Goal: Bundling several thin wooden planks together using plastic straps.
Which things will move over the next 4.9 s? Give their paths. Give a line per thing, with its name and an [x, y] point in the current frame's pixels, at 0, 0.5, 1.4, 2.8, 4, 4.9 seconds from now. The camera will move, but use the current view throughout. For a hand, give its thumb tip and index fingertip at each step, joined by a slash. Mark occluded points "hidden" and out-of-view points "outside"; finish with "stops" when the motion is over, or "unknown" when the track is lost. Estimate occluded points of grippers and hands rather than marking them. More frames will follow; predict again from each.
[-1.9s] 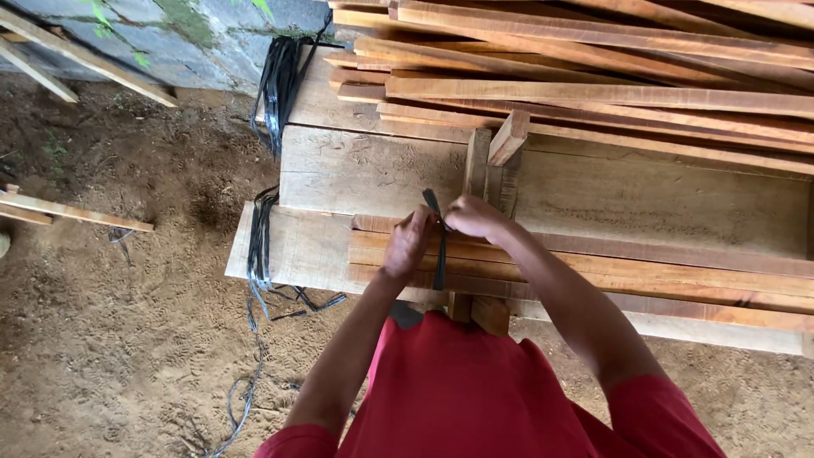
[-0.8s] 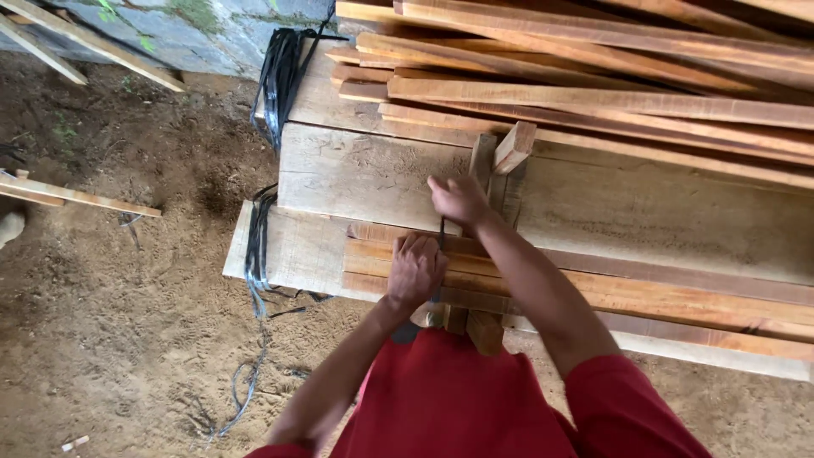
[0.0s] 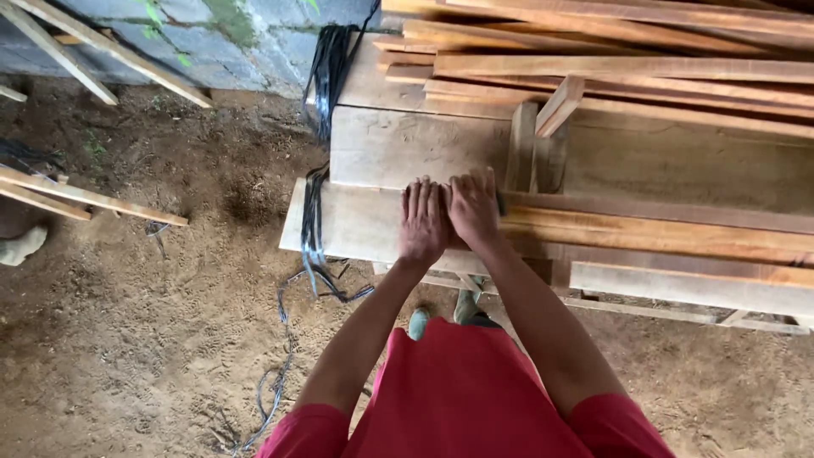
bundle of thin wooden planks: [623, 234] [619, 213] [647, 229] stops
black plastic strap: hidden hidden [328, 205] [616, 306] outside outside
left hand: [442, 212]/[437, 185] [361, 221]/[363, 216] [329, 210]/[327, 213] [677, 310]/[680, 313] outside outside
right hand: [442, 184]/[453, 179] [457, 198]/[468, 176] [461, 196]/[472, 174] [728, 347]/[715, 313] outside outside

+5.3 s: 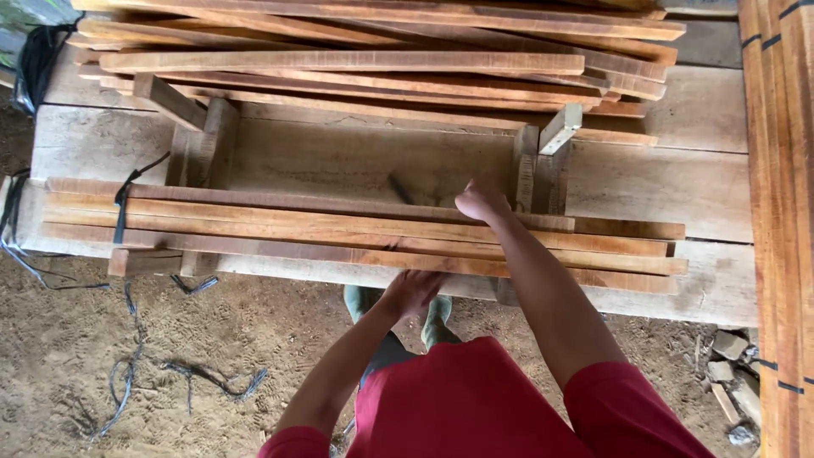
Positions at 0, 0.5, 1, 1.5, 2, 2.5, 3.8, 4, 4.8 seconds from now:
black plastic strap: [439, 204] [463, 240] [492, 239] [520, 265] [518, 208] [513, 177] [506, 215] [502, 213] [504, 206]
left hand: [440, 286]/[448, 272] [458, 280]/[470, 275] [472, 286]/[484, 289] [497, 293]/[522, 282] [519, 221]/[522, 216] [519, 178]/[509, 184] [505, 197]/[509, 209] [494, 177]/[506, 195] [498, 199]/[494, 203]
right hand: [466, 202]/[468, 210] [473, 198]/[475, 205] [490, 203]/[491, 200] [522, 197]/[518, 197] [533, 168]/[522, 157] [523, 162]/[521, 162] [527, 201]/[537, 203] [521, 191]/[513, 188] [527, 167]/[523, 177]

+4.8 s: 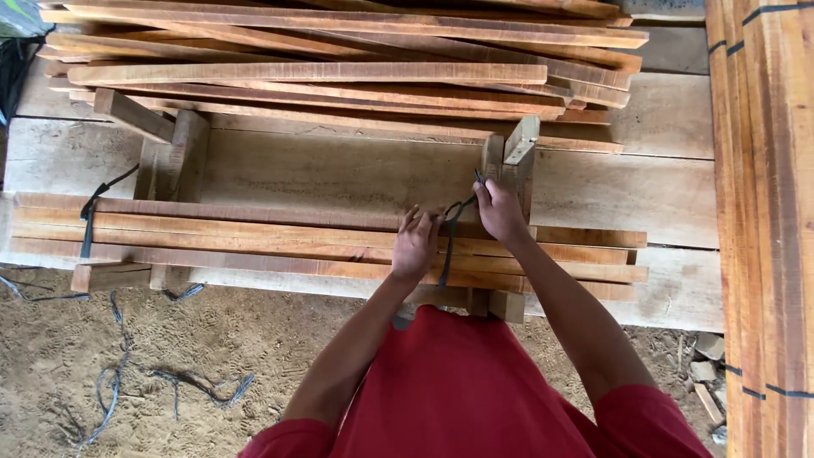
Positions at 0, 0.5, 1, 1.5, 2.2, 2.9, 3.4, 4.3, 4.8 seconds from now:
bundle of thin wooden planks: [331, 243] [331, 243] [331, 243] [352, 235] [346, 245] [346, 245] [346, 245] [350, 261] [336, 258]
black plastic strap: [454, 221] [460, 216] [457, 234] [464, 242] [463, 233] [462, 234] [465, 239] [468, 257] [463, 241]
left hand: [443, 217]/[441, 221] [444, 223]/[450, 227] [451, 223]/[454, 251] [453, 224]/[454, 256] [450, 253]/[464, 235] [468, 219]/[469, 202] [449, 250]/[459, 242] [464, 251]/[473, 253] [454, 233]/[459, 252]
right hand: [478, 181]/[476, 190] [493, 165]/[483, 173] [469, 157]/[476, 167] [452, 172]/[453, 191] [454, 176]/[459, 190] [474, 177]/[462, 186] [481, 180]/[469, 184] [454, 193]/[456, 196] [459, 172]/[459, 186]

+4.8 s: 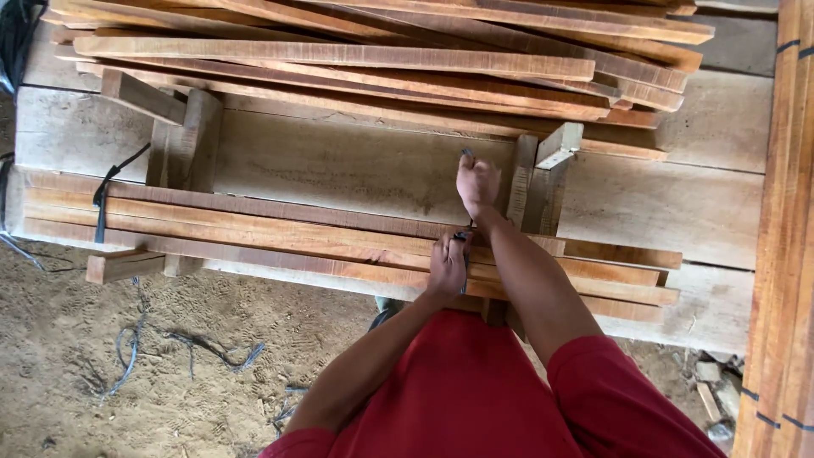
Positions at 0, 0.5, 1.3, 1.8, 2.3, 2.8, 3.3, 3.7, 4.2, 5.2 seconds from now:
left hand: [456, 235]/[460, 257] [468, 243]/[478, 255] [452, 196]/[458, 214] [460, 214]/[453, 235] [469, 226]/[459, 219] [464, 230]/[465, 227] [463, 225]/[464, 221] [460, 235]/[464, 225] [457, 224]/[458, 221] [462, 224]/[447, 232]
right hand: [468, 158]/[466, 172] [458, 170]/[459, 183] [478, 237]/[479, 253] [468, 250]/[469, 247] [484, 214]/[485, 243] [456, 173]/[463, 162] [462, 234]/[462, 220] [467, 226]/[466, 221] [472, 215]/[473, 222] [453, 191]/[460, 197]

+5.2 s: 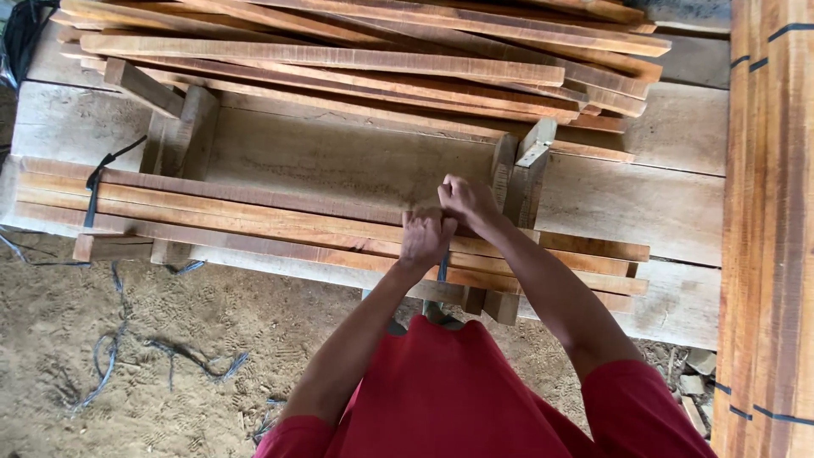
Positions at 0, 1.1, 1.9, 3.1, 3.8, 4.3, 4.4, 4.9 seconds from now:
bundle of thin wooden planks: [331, 232] [326, 237] [292, 241] [322, 130] [329, 139] [321, 197] [319, 204] [292, 219]
black plastic strap: [94, 182] [94, 182] [48, 200] [64, 96] [61, 106] [55, 169] [51, 175] [22, 177]
black plastic strap: [445, 242] hidden [466, 234] [502, 149] [504, 148] [492, 213] [493, 222] [483, 223]
left hand: [454, 219]/[440, 228] [272, 201]/[249, 183] [228, 244]/[249, 210] [258, 144]/[252, 103] [258, 145]/[249, 107] [242, 172]/[239, 171] [244, 182]/[239, 177] [235, 212]/[228, 174]
right hand: [446, 188]/[453, 195] [431, 193]/[442, 183] [441, 269]/[418, 226] [437, 170]/[457, 138] [436, 167]/[451, 136] [448, 203]/[449, 194] [446, 213]/[447, 202] [419, 230]/[438, 197]

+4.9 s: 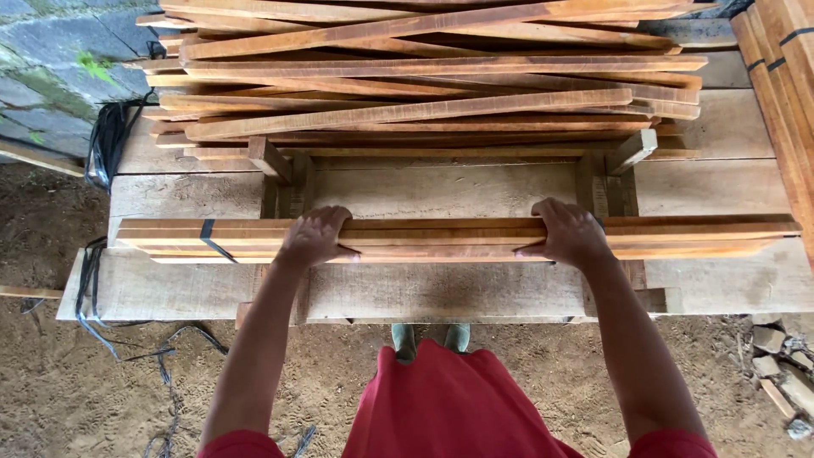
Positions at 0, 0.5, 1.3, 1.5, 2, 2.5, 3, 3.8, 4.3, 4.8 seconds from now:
bundle of thin wooden planks: [455, 238] [444, 215] [445, 201] [438, 202] [441, 195] [446, 195] [443, 196] [452, 193] [451, 209] [449, 203]
black plastic strap: [210, 237] [221, 218] [238, 193] [235, 192] [235, 192] [236, 193] [234, 193] [240, 195] [210, 201] [193, 200]
black plastic strap: [600, 226] [570, 202] [562, 200] [557, 198] [557, 192] [559, 192] [559, 195] [574, 196] [609, 191] [608, 194]
left hand: [355, 253]/[346, 220] [348, 219]/[346, 185] [355, 204]/[354, 174] [354, 202]/[353, 171] [354, 201]/[350, 169] [355, 201]/[351, 169] [355, 203]/[350, 170] [355, 215]/[376, 176] [355, 227]/[360, 196] [354, 217]/[346, 191]
right hand: [524, 247]/[540, 212] [501, 223]/[519, 184] [488, 211]/[514, 177] [489, 208]/[511, 175] [491, 197]/[511, 172] [497, 195]/[512, 173] [499, 199]/[512, 177] [517, 219]/[502, 175] [517, 228]/[519, 195] [509, 219]/[523, 193]

